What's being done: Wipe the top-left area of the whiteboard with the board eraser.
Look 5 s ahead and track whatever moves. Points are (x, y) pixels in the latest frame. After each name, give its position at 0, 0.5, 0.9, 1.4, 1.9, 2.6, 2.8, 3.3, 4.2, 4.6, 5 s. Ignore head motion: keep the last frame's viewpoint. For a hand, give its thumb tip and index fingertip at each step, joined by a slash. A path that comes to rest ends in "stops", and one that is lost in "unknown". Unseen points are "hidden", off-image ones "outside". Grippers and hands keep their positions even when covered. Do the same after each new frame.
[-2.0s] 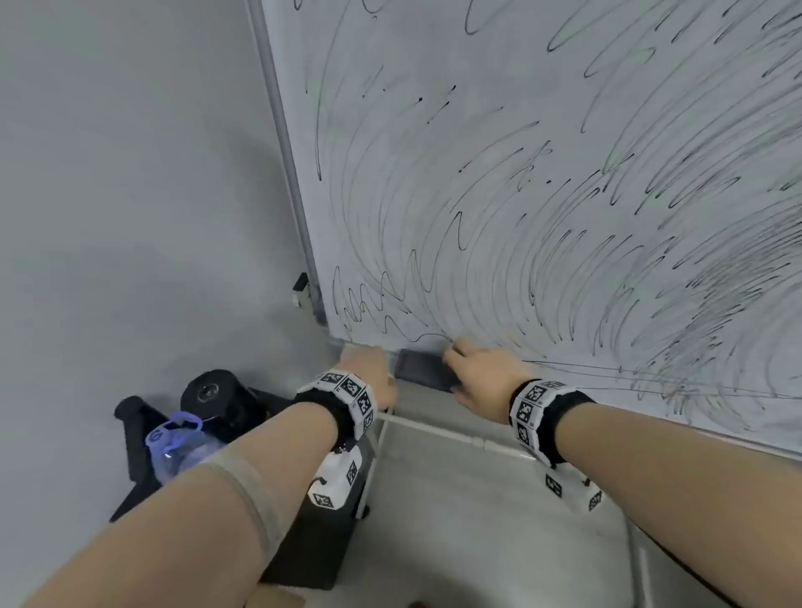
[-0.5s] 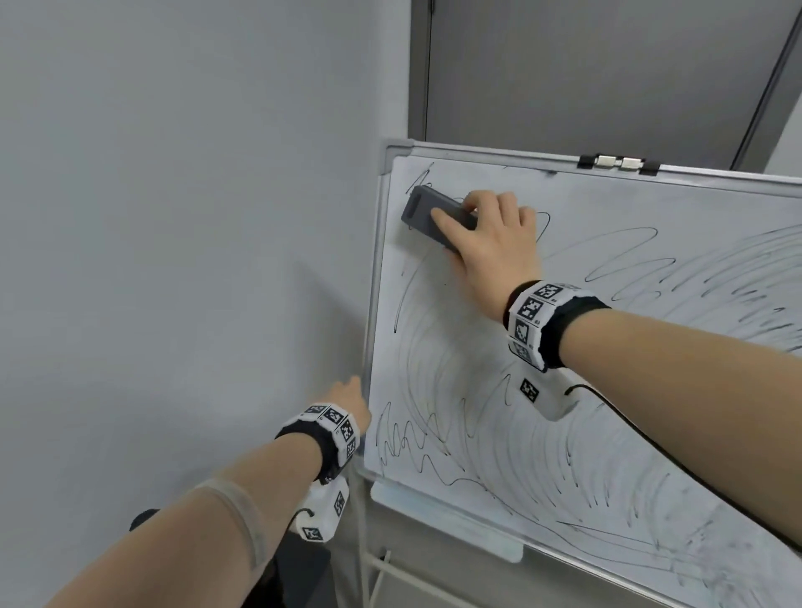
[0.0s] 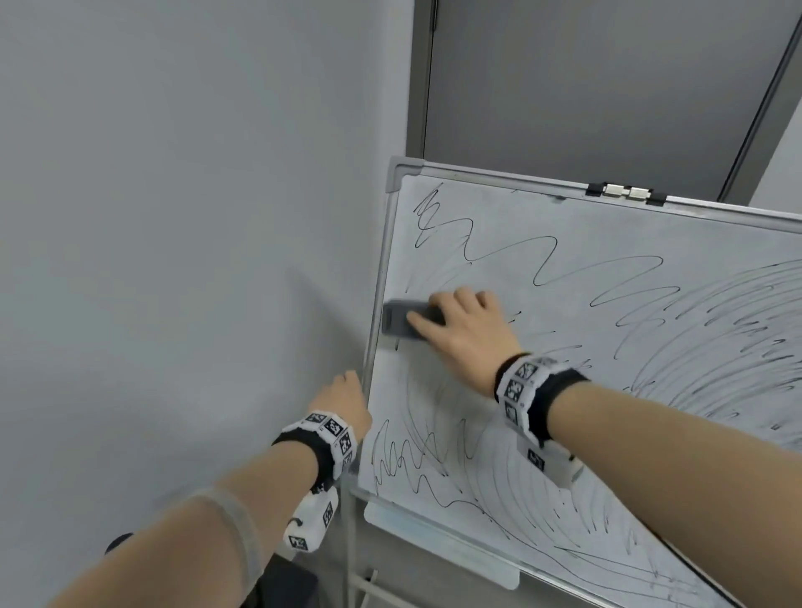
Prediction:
dark gray board eraser: (419, 321) (416, 293) (436, 223) (419, 281) (440, 274) (418, 240) (432, 275) (504, 257) (576, 244) (595, 379) (631, 314)
left hand: (357, 403)/(354, 389) (371, 285)/(384, 295) (366, 293)/(378, 299) (370, 312)/(383, 295) (374, 313)/(384, 295) (375, 312)/(381, 295) (377, 313)/(383, 296) (379, 314)/(378, 294) (491, 221)/(512, 155) (549, 226)/(579, 192) (575, 236)/(611, 187)
right hand: (454, 339)/(420, 310) (447, 309)/(417, 287) (470, 246)/(440, 213) (462, 289)/(424, 269) (484, 284)/(445, 263) (470, 255)/(431, 237) (479, 287)/(437, 272) (537, 278)/(503, 254) (618, 263)/(581, 231) (653, 383)/(599, 370) (684, 328)/(639, 304)

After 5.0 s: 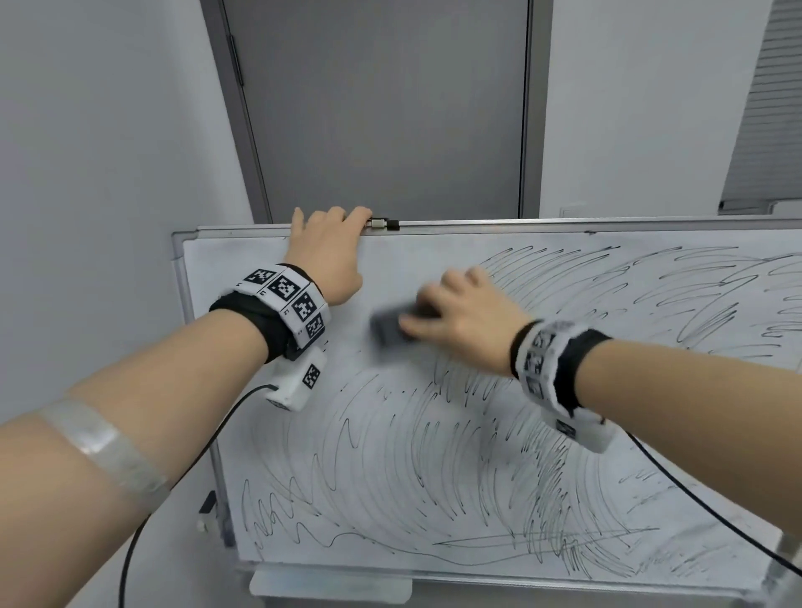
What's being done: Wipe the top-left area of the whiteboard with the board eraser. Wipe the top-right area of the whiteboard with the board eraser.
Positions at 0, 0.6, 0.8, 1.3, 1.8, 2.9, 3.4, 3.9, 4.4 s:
dark gray board eraser: (405, 325) (468, 399) (486, 282) (527, 257) (567, 245) (584, 355) (657, 252) outside (757, 254)
left hand: (344, 267)/(365, 219) (414, 260)/(437, 229) (429, 268)/(443, 235) (458, 285)/(485, 226) (477, 283)/(506, 220) (540, 279)/(563, 219) (559, 279)/(576, 218) (601, 267)/(618, 214) (599, 269)/(620, 214)
right hand: (448, 325)/(407, 314) (517, 385)/(469, 388) (519, 296)/(489, 273) (562, 288)/(532, 251) (596, 275)/(574, 239) (640, 361)/(589, 346) (658, 289)/(669, 240) (781, 280)/outside (746, 279)/(779, 232)

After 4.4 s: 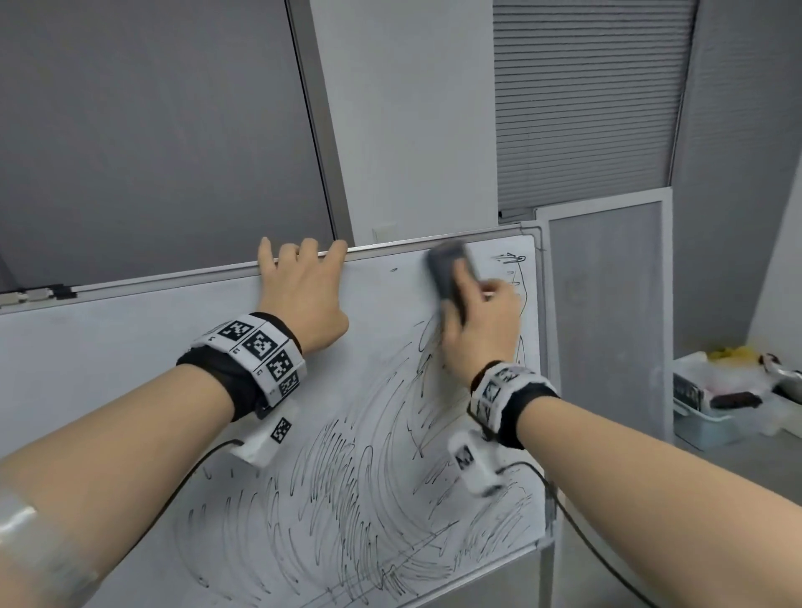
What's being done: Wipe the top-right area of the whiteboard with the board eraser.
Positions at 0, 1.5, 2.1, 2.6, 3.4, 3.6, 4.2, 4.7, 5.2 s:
dark gray board eraser: (452, 278) (389, 355) (415, 337) (528, 321) (478, 297) (522, 390) (457, 336) (497, 415) (448, 455)
left hand: (325, 312)/(339, 256) (343, 312)/(358, 251) (359, 304)/(366, 256) (356, 306)/(366, 254) (361, 308)/(371, 253) (358, 304)/(368, 251) (361, 304)/(371, 252) (364, 302)/(372, 248) (320, 315)/(310, 263)
right hand: (451, 300)/(460, 258) (421, 377)/(385, 340) (413, 365)/(415, 320) (510, 330)/(548, 310) (460, 311)/(500, 284) (506, 397)/(547, 389) (437, 346)/(485, 330) (477, 415)/(522, 418) (423, 461)/(462, 459)

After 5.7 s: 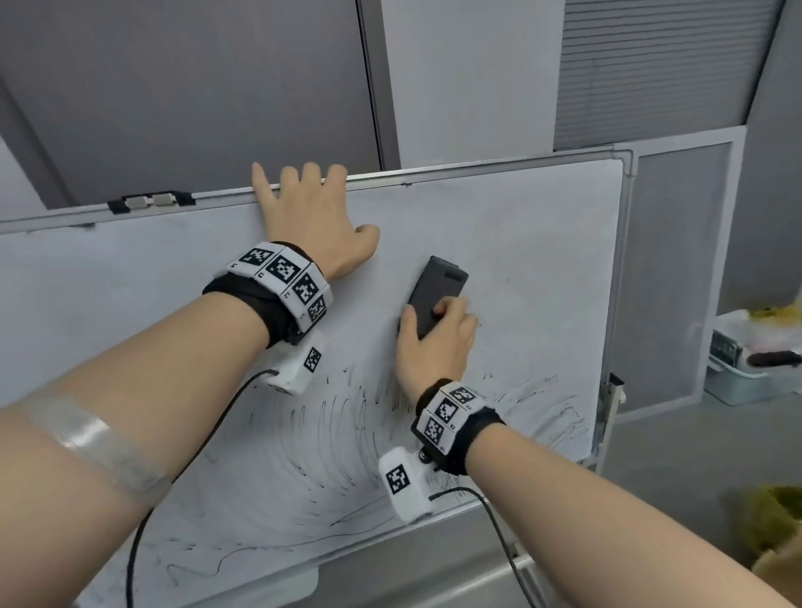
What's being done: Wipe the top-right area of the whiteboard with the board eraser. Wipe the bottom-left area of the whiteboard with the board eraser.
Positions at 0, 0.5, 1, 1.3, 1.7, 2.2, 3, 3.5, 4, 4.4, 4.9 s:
dark gray board eraser: (434, 295) (438, 292) (536, 362) (399, 294) (440, 390) (425, 396) (455, 388) (318, 450) (232, 429) (190, 319) (92, 344)
left hand: (365, 225)/(336, 190) (364, 226)/(341, 183) (367, 227)/(350, 180) (342, 226)/(318, 189) (272, 233)/(238, 202) (242, 236)/(210, 202) (241, 245)/(215, 203) (171, 264)/(126, 200) (169, 269)/(136, 215) (48, 243)/(20, 229) (43, 269)/(10, 226)
right hand: (408, 309)/(432, 311) (415, 301)/(434, 307) (517, 363)/(532, 369) (369, 309)/(396, 312) (416, 390)/(435, 403) (398, 405)/(417, 412) (420, 384)/(442, 398) (369, 461)/(312, 442) (283, 437)/(215, 427) (236, 341)/(176, 308) (156, 360)/(72, 329)

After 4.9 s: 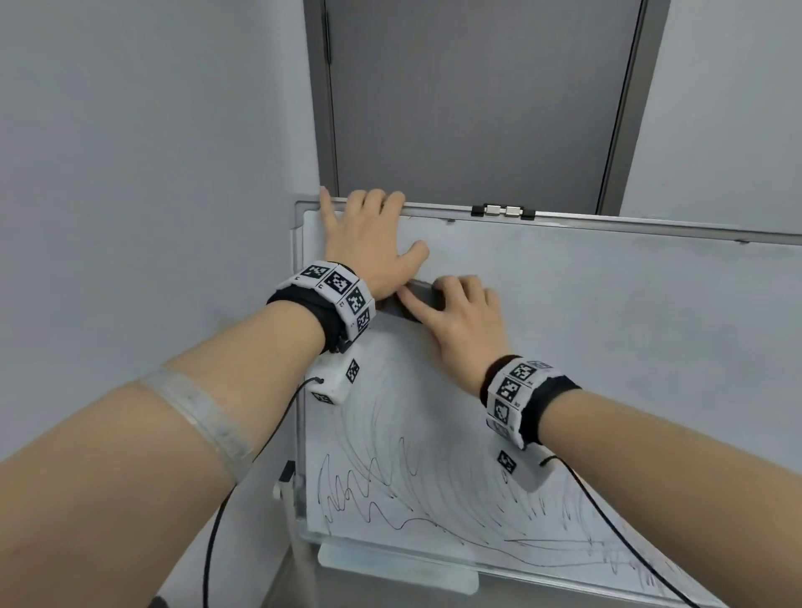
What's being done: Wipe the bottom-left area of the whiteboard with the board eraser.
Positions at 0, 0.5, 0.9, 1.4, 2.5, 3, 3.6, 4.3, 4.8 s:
dark gray board eraser: (414, 302) (371, 296) (343, 355) (331, 368) (340, 449) (341, 402) (329, 491) (337, 495) (382, 436)
left hand: (421, 241)/(399, 207) (325, 228)/(290, 205) (291, 363)/(314, 383) (295, 438)/(305, 449) (292, 435)/(305, 446) (290, 442)/(299, 457) (287, 440)/(301, 453) (289, 444)/(302, 460) (292, 436)/(305, 447)
right hand: (446, 329)/(408, 288) (407, 320)/(366, 285) (382, 376)/(342, 351) (368, 394)/(330, 360) (374, 465)/(339, 444) (378, 420)/(339, 396) (356, 507)/(325, 487) (366, 513)/(333, 492) (415, 449)/(377, 430)

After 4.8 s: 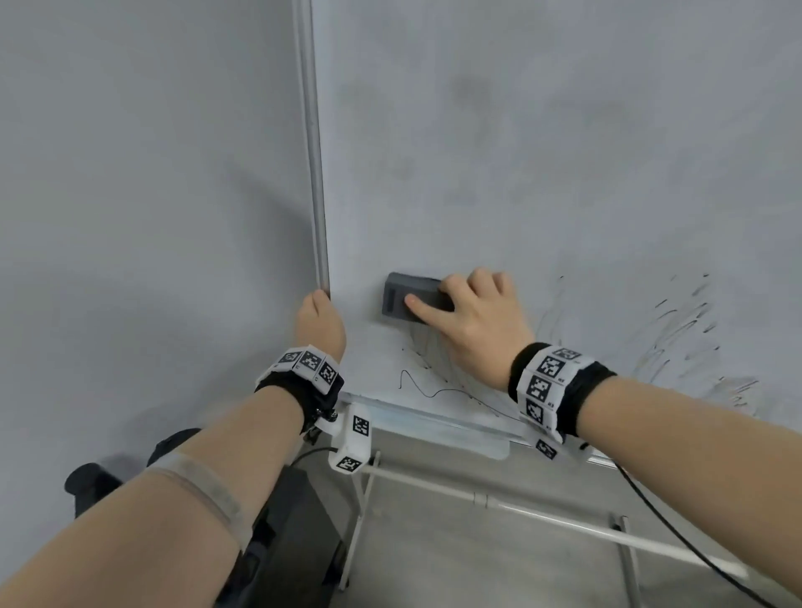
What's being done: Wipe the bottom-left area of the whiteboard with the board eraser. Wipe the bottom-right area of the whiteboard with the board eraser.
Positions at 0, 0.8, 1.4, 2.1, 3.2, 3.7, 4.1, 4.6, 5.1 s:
dark gray board eraser: (421, 300) (477, 171) (474, 346) (512, 427) (493, 418) (479, 404) (387, 386) (480, 421) (491, 425)
left hand: (317, 295)/(332, 308) (316, 286)/(327, 298) (313, 286)/(321, 295) (315, 289)/(322, 298) (316, 285)/(325, 297) (316, 285)/(326, 296) (316, 286)/(327, 296) (319, 286)/(331, 299) (306, 325)/(289, 335)
right hand: (459, 317)/(415, 292) (496, 209)/(473, 157) (517, 366)/(471, 336) (558, 449)/(509, 419) (521, 435)/(485, 417) (515, 415)/(477, 404) (404, 404)/(384, 393) (512, 441)/(478, 419) (531, 445)/(487, 413)

